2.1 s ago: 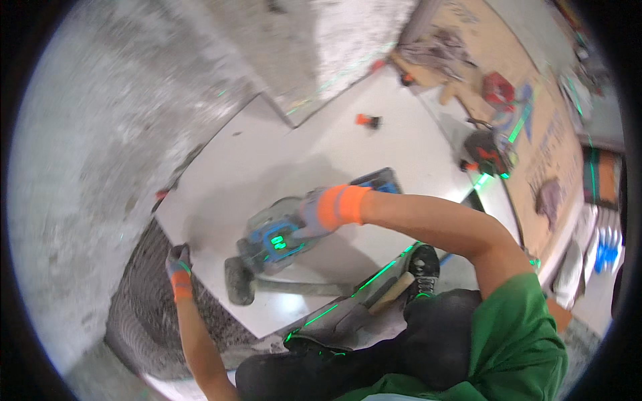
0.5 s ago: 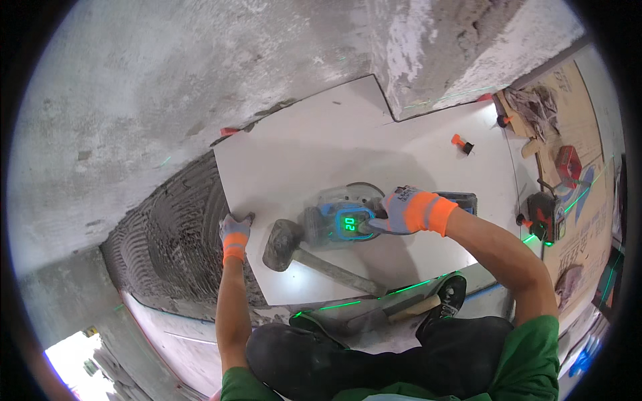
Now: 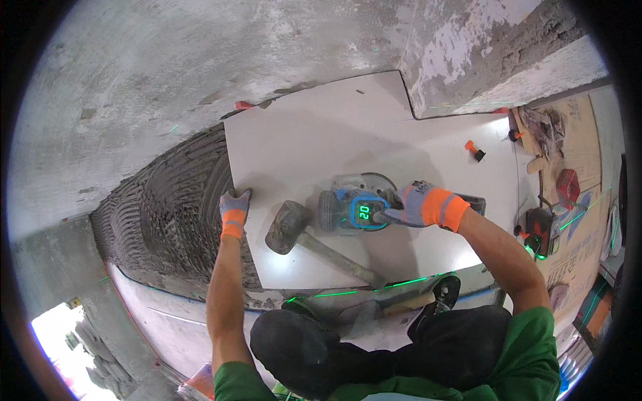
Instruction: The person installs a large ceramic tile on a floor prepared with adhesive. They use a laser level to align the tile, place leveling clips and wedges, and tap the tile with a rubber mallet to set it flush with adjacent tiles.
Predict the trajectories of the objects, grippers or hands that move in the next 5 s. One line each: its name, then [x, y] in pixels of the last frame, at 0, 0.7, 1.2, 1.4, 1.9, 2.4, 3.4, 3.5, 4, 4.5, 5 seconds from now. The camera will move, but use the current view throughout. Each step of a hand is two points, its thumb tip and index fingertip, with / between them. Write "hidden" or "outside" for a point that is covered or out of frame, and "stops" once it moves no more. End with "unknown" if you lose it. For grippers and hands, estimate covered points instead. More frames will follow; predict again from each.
blue and black cordless tile vibrator: [393, 208] [394, 208] [391, 201] [400, 206] [415, 212] [415, 212] [415, 212] [415, 212] [415, 212] [391, 208] [437, 201]
left hand: [247, 191]/[237, 194] [236, 101]/[243, 108] [271, 130]/[277, 133] [323, 148]/[327, 148] [351, 48]/[340, 34] [301, 52]/[300, 28] [325, 47]/[329, 27] [325, 48]/[329, 27] [378, 53]/[377, 35] [273, 262]/[263, 249] [289, 278]/[297, 285]
right hand: [386, 216]/[409, 211] [383, 213]/[410, 210] [372, 211]/[382, 204] [383, 203]/[386, 192] [483, 167]/[490, 151] [524, 114]/[518, 107] [508, 127]/[501, 117] [508, 127]/[501, 117] [526, 123]/[523, 118] [396, 228]/[397, 203] [372, 242]/[377, 222]

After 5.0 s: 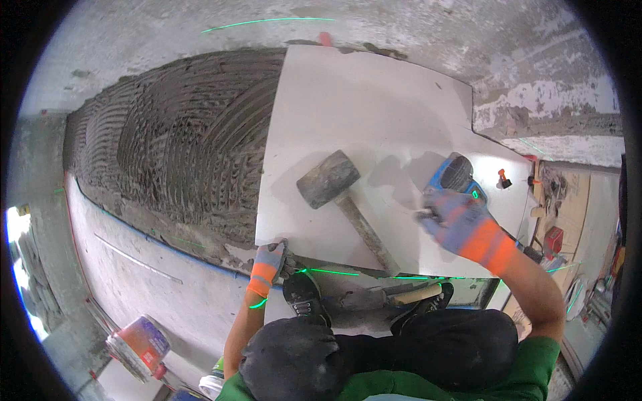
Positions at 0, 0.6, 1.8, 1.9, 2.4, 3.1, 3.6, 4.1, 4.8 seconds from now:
rubber mallet with wooden handle: [346, 204] [282, 136] [303, 129] [338, 153] [369, 192] stops
left hand: [283, 242]/[289, 252] [287, 245]/[293, 247] [285, 248]/[288, 246] [279, 244]/[281, 245] [313, 161]/[322, 162] [345, 178]/[347, 174] [342, 184]/[348, 177] [352, 186]/[353, 185] [352, 181]/[352, 177]
right hand: [423, 220]/[429, 204] [294, 156]/[310, 144] [309, 148]/[328, 139] [339, 174]/[357, 165] [502, 180]/[505, 174] [519, 171]/[519, 167] [525, 174]/[524, 174] [527, 170]/[525, 174] [522, 158]/[522, 155]

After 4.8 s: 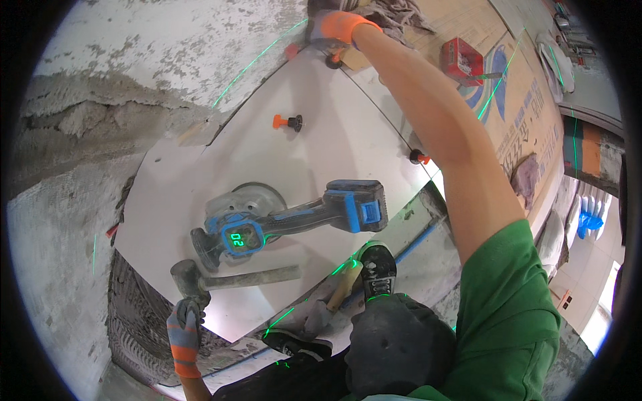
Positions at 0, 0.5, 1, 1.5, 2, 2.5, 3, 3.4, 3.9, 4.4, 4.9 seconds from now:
left hand: [192, 309]/[193, 300] [148, 291]/[147, 278] [43, 213]/[56, 209] [38, 198]/[52, 201] [33, 180]/[45, 190] [32, 187]/[47, 200] [33, 188]/[47, 200] [36, 189]/[49, 201] [32, 183]/[47, 199] [121, 255]/[130, 262] [188, 316]/[186, 316]
right hand: [319, 37]/[319, 33] [361, 36]/[362, 21] [472, 71]/[468, 60] [470, 59]/[469, 59] [472, 49]/[472, 50] [464, 190]/[458, 194] [417, 176]/[417, 174] [416, 173]/[417, 172] [385, 223]/[384, 224] [325, 298]/[329, 287] [336, 286]/[335, 280]

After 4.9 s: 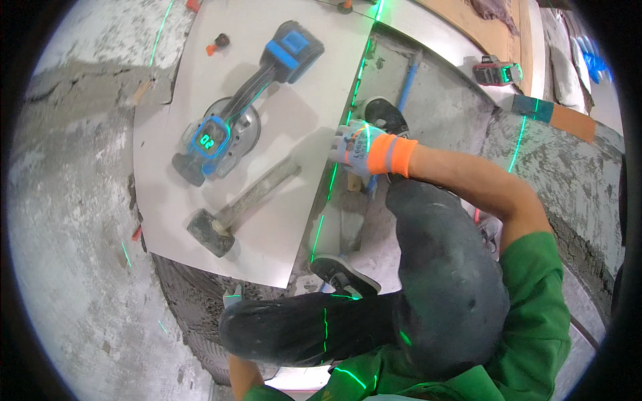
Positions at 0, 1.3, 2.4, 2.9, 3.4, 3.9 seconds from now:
rubber mallet with wooden handle: [233, 214] [429, 110] [422, 94] [389, 114] [244, 296] [224, 238]
left hand: [240, 285]/[239, 286] [247, 268]/[249, 282] [247, 268]/[248, 280] [251, 266]/[249, 277] [256, 269]/[249, 275] [251, 266]/[245, 272]
right hand: [344, 165]/[341, 160] [434, 117]/[427, 112] [421, 101]/[417, 94] [411, 128]/[410, 115] [270, 285]/[256, 274] [241, 247]/[231, 230]

